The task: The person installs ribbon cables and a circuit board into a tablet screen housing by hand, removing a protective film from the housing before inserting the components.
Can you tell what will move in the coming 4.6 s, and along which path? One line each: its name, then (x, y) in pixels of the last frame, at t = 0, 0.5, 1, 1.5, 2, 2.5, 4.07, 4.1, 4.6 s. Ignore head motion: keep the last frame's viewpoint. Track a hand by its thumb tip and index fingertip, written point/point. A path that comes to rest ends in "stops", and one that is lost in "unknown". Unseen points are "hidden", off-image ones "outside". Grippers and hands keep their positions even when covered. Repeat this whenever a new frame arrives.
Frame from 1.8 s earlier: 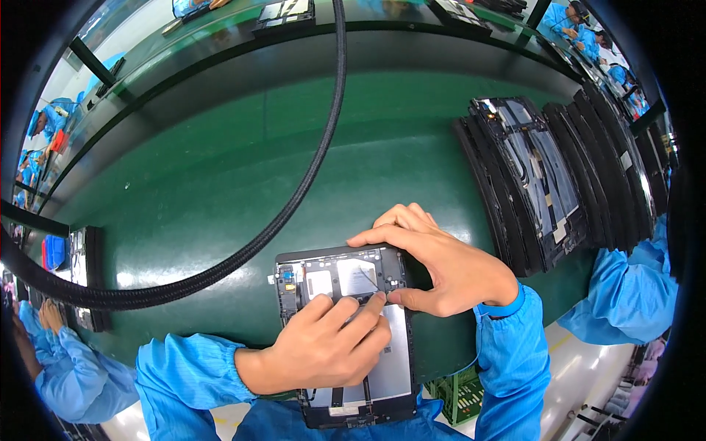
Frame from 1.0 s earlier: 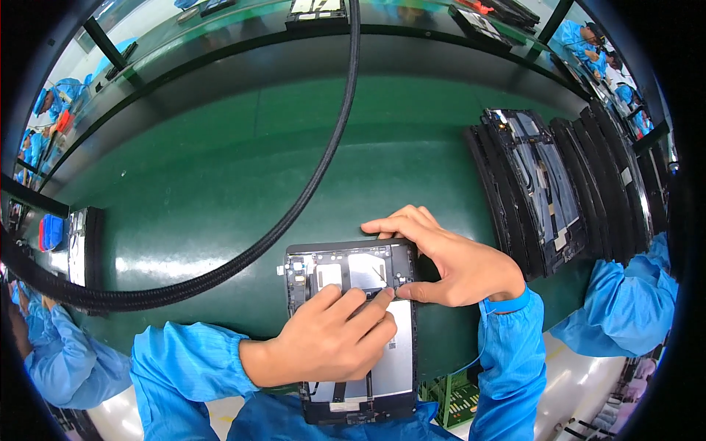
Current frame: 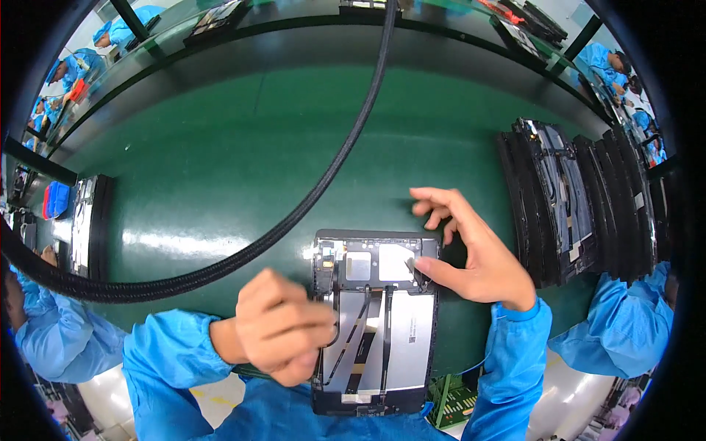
left hand: (321, 351)/(329, 327) (310, 399)/(300, 377) (310, 400)/(298, 383) (312, 413)/(305, 383) (311, 395)/(306, 364) (313, 385)/(313, 350) (310, 376)/(308, 345) (310, 376)/(308, 345) (313, 358)/(305, 328)
right hand: (417, 275)/(409, 200) (355, 349)/(339, 335) (360, 357)/(353, 348) (359, 326)/(347, 311) (358, 317)/(347, 298) (374, 313)/(350, 305) (338, 291)/(342, 286) (339, 290)/(343, 285) (340, 284)/(335, 277)

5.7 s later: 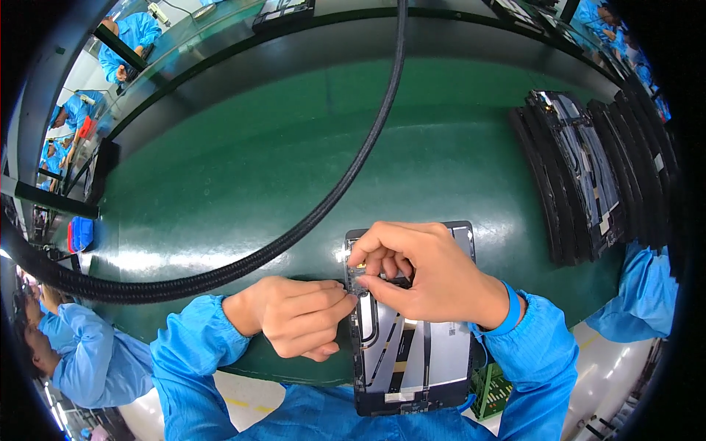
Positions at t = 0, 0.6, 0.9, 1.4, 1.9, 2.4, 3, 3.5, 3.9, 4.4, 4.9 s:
tablet screen housing with ribbon cables: (413, 320) (413, 320) (413, 320) (413, 320) (413, 320) (413, 320) (413, 320) (413, 320) (413, 320) (413, 320) (405, 286)
left hand: (339, 338)/(323, 312) (342, 372)/(330, 339) (340, 373)/(334, 341) (342, 349)/(334, 320) (339, 338)/(327, 308) (345, 358)/(335, 322) (352, 339)/(338, 315) (355, 343)/(340, 314) (348, 338)/(337, 309) (347, 341)/(341, 318) (392, 383)/(425, 373)
right hand: (369, 278)/(360, 262) (366, 278)/(360, 259) (366, 279)/(359, 259) (368, 281)/(359, 260) (375, 281)/(358, 257) (376, 280)/(360, 256) (382, 288)/(356, 256) (383, 286)/(358, 257) (381, 284)/(355, 256) (383, 275)/(359, 262) (475, 164)/(466, 157)

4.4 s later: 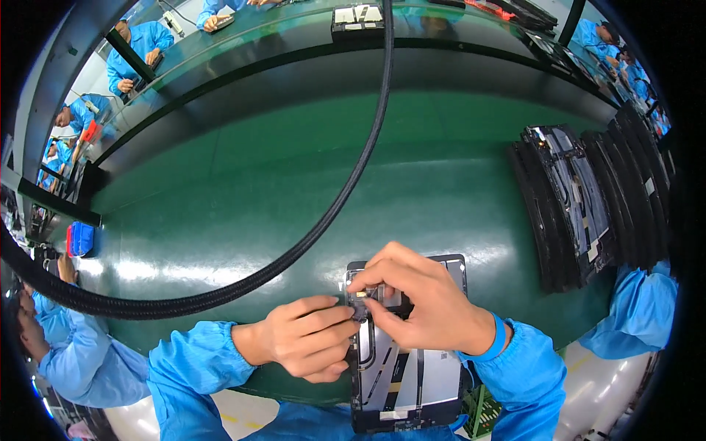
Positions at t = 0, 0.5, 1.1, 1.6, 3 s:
tablet screen housing with ribbon cables: (408, 345) (399, 309) (243, 114) (221, 125) (221, 125)
tablet screen housing with ribbon cables: (571, 201) (571, 201) (571, 192) (573, 177) (414, 312)
left hand: (343, 360)/(337, 338) (385, 400)/(418, 391) (268, 157)/(271, 136) (304, 201)/(317, 186) (362, 299)/(397, 235)
right hand: (377, 298)/(355, 286) (467, 193)/(458, 188) (559, 269)/(589, 229) (581, 257)/(599, 210) (415, 264)/(419, 254)

